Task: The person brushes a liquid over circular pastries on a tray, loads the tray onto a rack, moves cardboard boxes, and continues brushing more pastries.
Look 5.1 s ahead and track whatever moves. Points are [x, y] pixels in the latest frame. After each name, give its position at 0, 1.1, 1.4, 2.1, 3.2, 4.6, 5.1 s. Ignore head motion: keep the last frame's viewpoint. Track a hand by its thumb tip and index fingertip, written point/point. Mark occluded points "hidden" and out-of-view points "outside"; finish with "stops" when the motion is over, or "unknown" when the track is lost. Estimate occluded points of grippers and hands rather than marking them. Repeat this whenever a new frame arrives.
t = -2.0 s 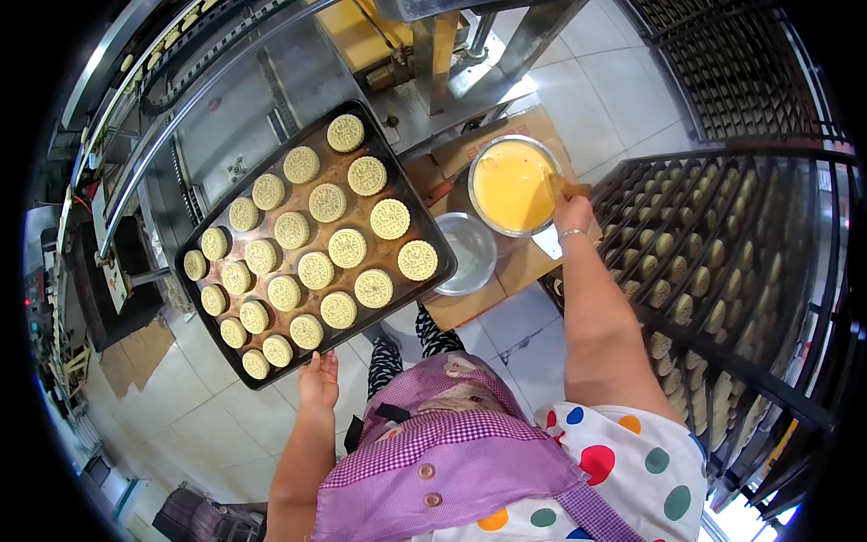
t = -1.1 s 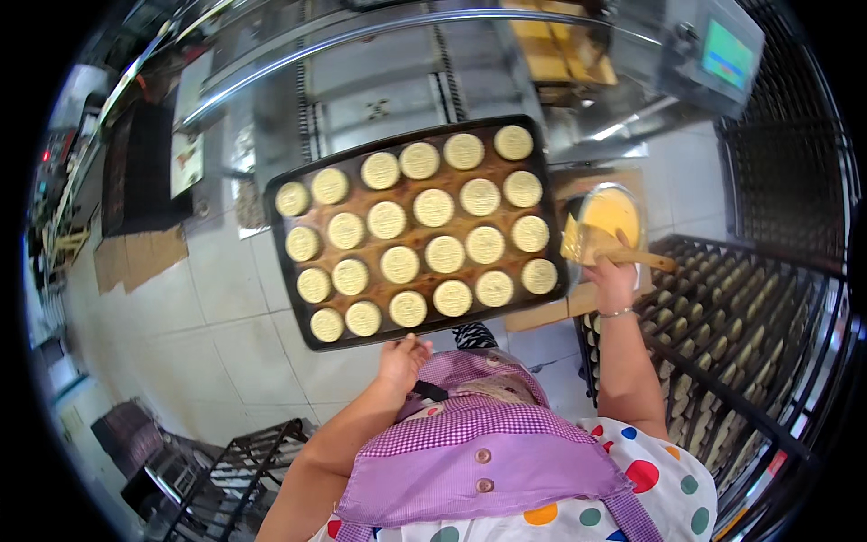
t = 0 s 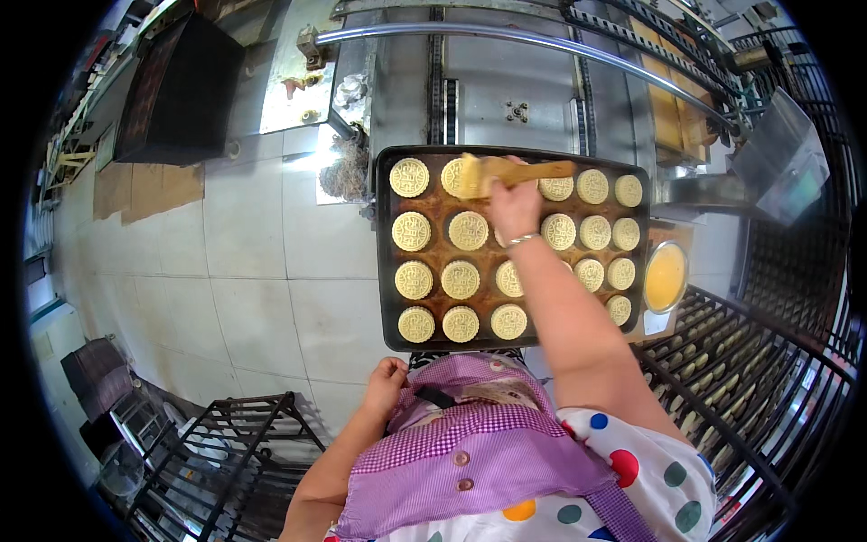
wooden pastry brush: [507, 173] [568, 238] [659, 239] [682, 301] [666, 318] [596, 287] [608, 324]
left hand: [406, 366]/[405, 368] [425, 371]/[419, 361] [433, 375]/[428, 366] [498, 381]/[493, 372] [467, 394]/[459, 380] [391, 392]/[384, 377] [401, 390]/[395, 374]
right hand: [496, 179]/[507, 160] [555, 245]/[564, 223] [649, 237]/[660, 224] [677, 299]/[683, 293] [658, 319]/[669, 305] [580, 285]/[590, 283] [589, 325]/[600, 311]

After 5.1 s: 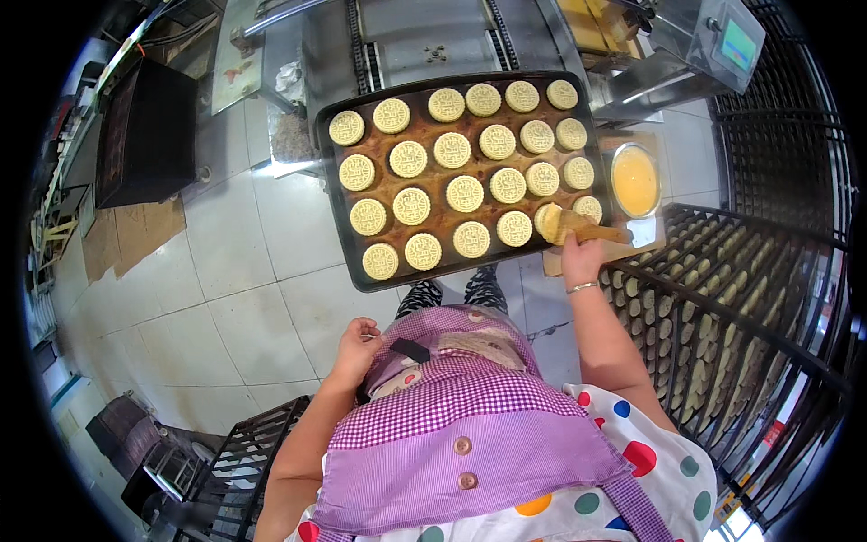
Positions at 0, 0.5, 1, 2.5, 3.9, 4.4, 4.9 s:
wooden pastry brush: [580, 228] [620, 214] [626, 212] [375, 184] [608, 64] [622, 229] [522, 229]
left hand: [384, 339]/[376, 325] [399, 328]/[388, 312] [406, 326]/[396, 312] [371, 338]/[359, 329] [459, 311]/[445, 297] [412, 317]/[400, 300] [374, 329]/[363, 312]
right hand: [560, 231]/[568, 216] [607, 217]/[613, 202] [615, 217]/[620, 203] [394, 204]/[422, 196] [586, 72]/[587, 70] [604, 234]/[606, 222] [498, 234]/[501, 224]

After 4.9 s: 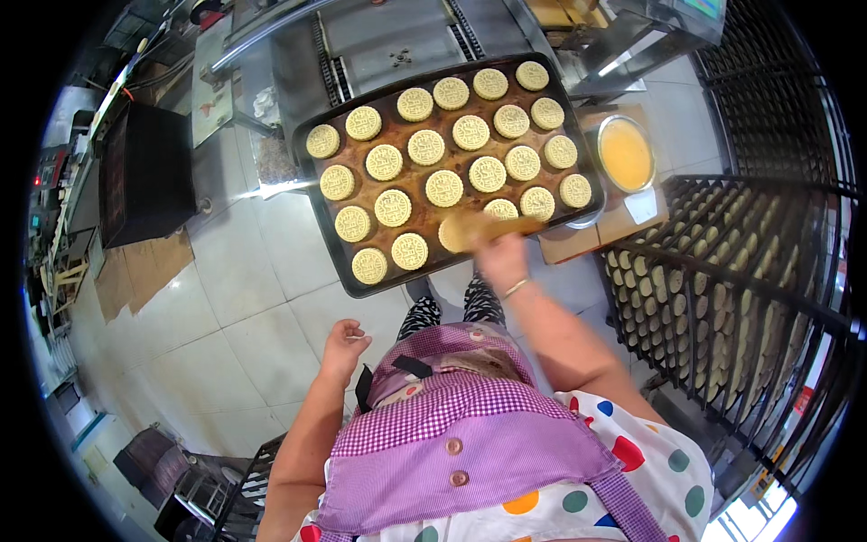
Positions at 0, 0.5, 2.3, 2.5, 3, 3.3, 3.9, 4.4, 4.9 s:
black baking tray of round pastries: [447, 168] [447, 168] [673, 296] [738, 441] [734, 531] hidden hidden hidden hidden
wooden pastry brush: [488, 229] [513, 219] hidden hidden [532, 303] stops
left hand: [369, 341]/[358, 325] [351, 307]/[332, 301] [377, 267]/[430, 248] outside/[627, 469] unknown
right hand: [473, 236]/[477, 226] [495, 227]/[500, 220] [700, 441]/[697, 420] outside/[696, 535] outside unknown

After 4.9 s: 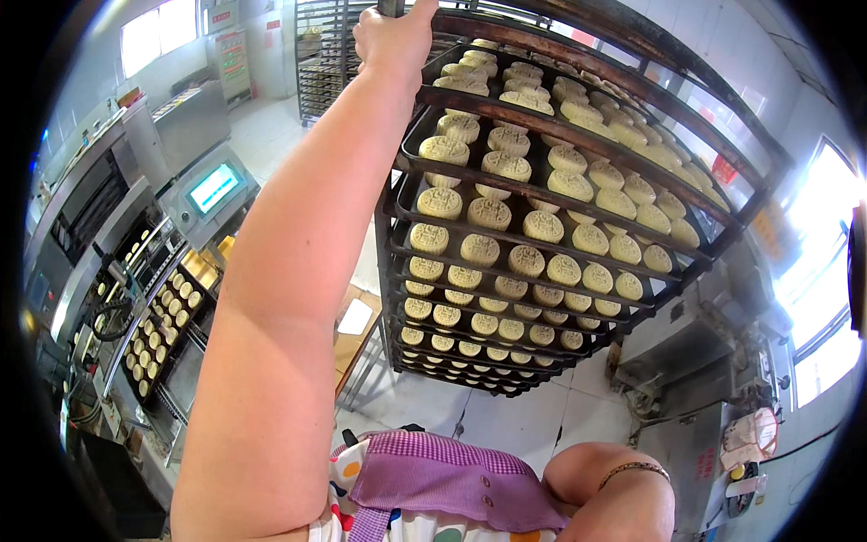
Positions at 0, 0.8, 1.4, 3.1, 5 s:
left hand: outside/[408, 6] outside/[401, 2] outside/[398, 8] outside/[363, 9] [506, 109]/[500, 116]
right hand: outside outside [595, 501]/[564, 507] [519, 488]/[519, 481] [510, 486]/[508, 482]

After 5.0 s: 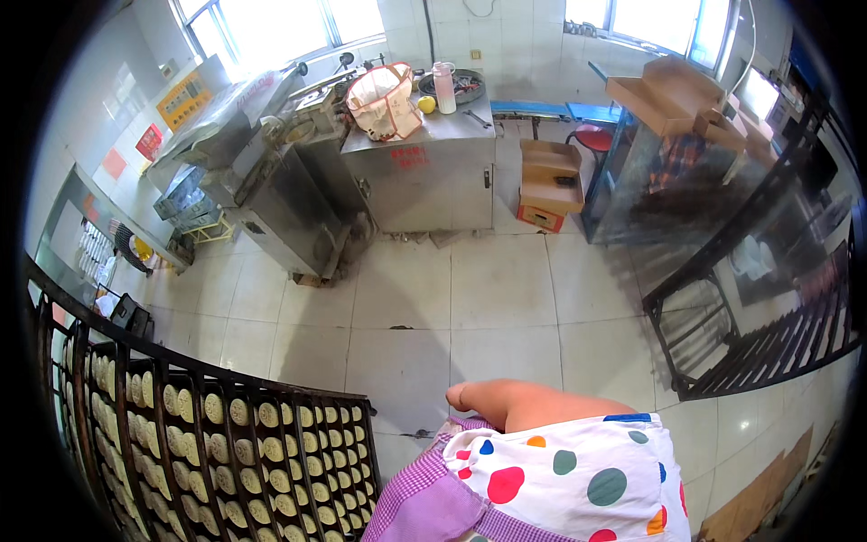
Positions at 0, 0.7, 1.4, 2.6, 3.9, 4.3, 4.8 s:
cardboard box with three handwritten characters: [661, 98] [661, 98] [661, 98] [661, 98] [647, 88] [641, 96] [642, 114]
right hand: [459, 404]/[456, 404] [452, 478]/[452, 476] [555, 418]/[545, 415] [675, 182]/[670, 185] [700, 108]/[693, 114] [681, 115]/[683, 115] [676, 129]/[681, 140]

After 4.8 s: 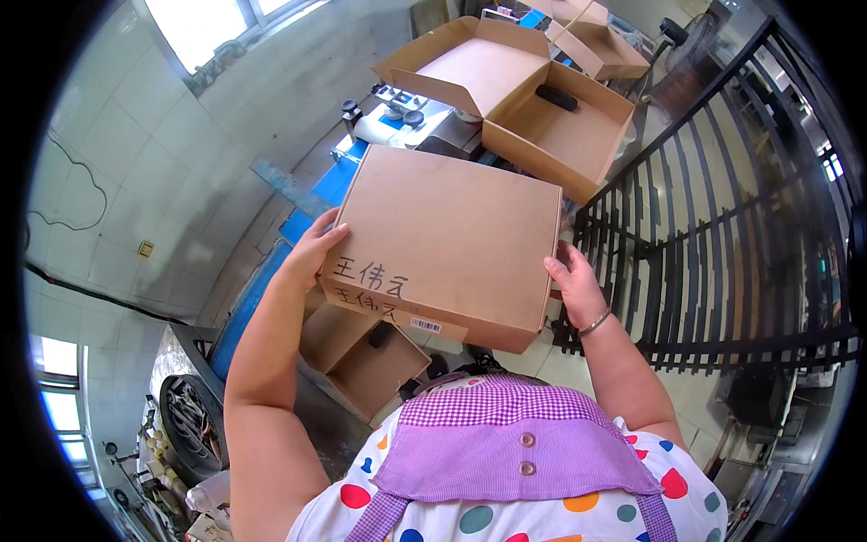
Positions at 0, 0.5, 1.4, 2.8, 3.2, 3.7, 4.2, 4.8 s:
cardboard box with two handwritten characters: [542, 119] [542, 119] [537, 118] [527, 92] [525, 77] [571, 122] [571, 123] [549, 131]
left hand: [345, 226]/[343, 210] [383, 136]/[379, 129] [419, 73]/[425, 96] [466, 93]/[438, 86] [478, 129]/[433, 95] [531, 154]/[526, 99] [526, 163]/[492, 108] [518, 151]/[473, 121]
right hand: [548, 260]/[552, 244] [588, 227]/[590, 221] [584, 181]/[593, 171] [582, 180]/[604, 160] [581, 188]/[605, 157] [577, 186]/[592, 181] [577, 186]/[585, 185] [618, 107]/[621, 97]

